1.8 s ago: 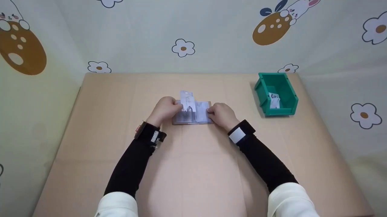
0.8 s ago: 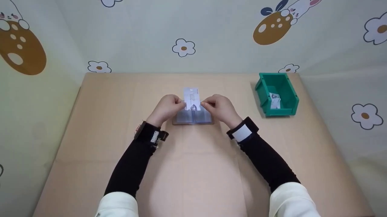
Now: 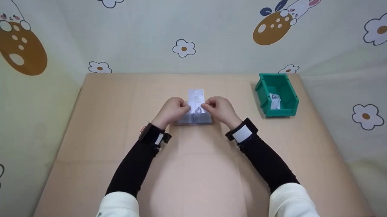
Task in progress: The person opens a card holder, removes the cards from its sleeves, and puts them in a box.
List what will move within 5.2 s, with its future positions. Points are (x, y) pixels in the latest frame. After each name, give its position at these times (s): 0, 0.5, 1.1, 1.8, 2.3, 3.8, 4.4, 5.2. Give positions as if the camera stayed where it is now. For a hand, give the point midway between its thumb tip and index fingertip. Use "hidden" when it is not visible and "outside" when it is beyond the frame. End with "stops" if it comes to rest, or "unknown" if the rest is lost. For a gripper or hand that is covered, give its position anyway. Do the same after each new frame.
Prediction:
white printed card: (197, 101) (204, 99) (240, 90) (279, 85) (284, 90) (275, 102) stops
left hand: (183, 111) (182, 111) (171, 112) (172, 114) (170, 119) stops
right hand: (202, 109) (210, 105) (245, 97) (282, 94) (289, 97) (238, 96) (216, 109) (206, 115)

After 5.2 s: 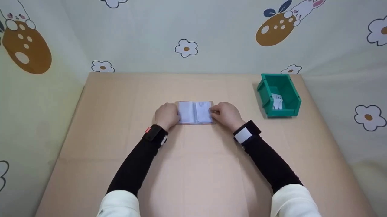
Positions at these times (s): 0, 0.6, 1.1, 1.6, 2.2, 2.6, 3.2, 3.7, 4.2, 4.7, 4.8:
left hand: (173, 119) (174, 119) (173, 120) (173, 120) (174, 119) (183, 116) (189, 121) (190, 121) (188, 120) (180, 118) (178, 119)
right hand: (208, 114) (207, 116) (205, 117) (201, 116) (200, 116) (200, 117) (200, 117) (204, 119) stops

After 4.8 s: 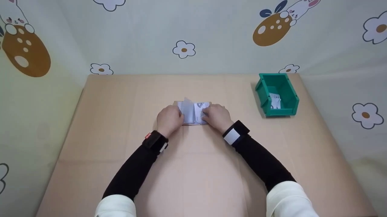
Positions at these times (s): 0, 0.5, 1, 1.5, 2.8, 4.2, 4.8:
left hand: (177, 119) (173, 122) (174, 122) (173, 120) (172, 120) (186, 118) (190, 119)

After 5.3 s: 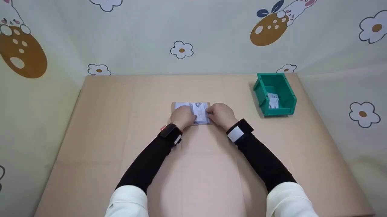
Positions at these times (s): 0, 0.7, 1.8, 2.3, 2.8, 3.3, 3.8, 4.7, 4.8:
white printed card: (200, 113) (198, 112) (189, 106) (191, 100) (192, 98) (195, 98) (197, 100) (220, 93) (228, 92)
left hand: (190, 119) (187, 119) (175, 114) (179, 110) (180, 108) (183, 108) (186, 110) (175, 116) (172, 117)
right hand: (204, 115) (204, 115) (204, 115) (204, 115) (207, 108) (202, 104) (202, 105) (226, 98) (233, 97)

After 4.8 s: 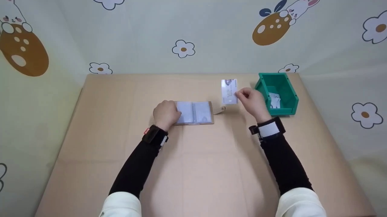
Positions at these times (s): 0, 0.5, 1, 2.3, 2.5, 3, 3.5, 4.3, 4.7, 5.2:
white printed card: (229, 92) (262, 86) (281, 89) (275, 100) stops
right hand: (235, 96) (267, 91) (287, 93) (245, 91) (235, 94) (218, 103) (209, 111) (206, 116) (204, 116) (200, 116)

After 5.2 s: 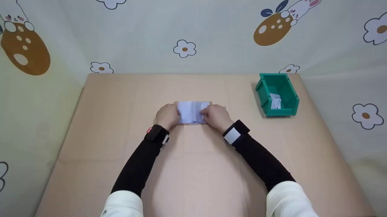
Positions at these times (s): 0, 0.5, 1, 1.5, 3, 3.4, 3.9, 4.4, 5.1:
left hand: (173, 119) (173, 118) (180, 117) (191, 120) (175, 119) stops
right hand: (200, 116) (197, 117) (197, 117) (196, 117) (201, 120) (200, 119) (200, 119) (204, 113) (208, 115)

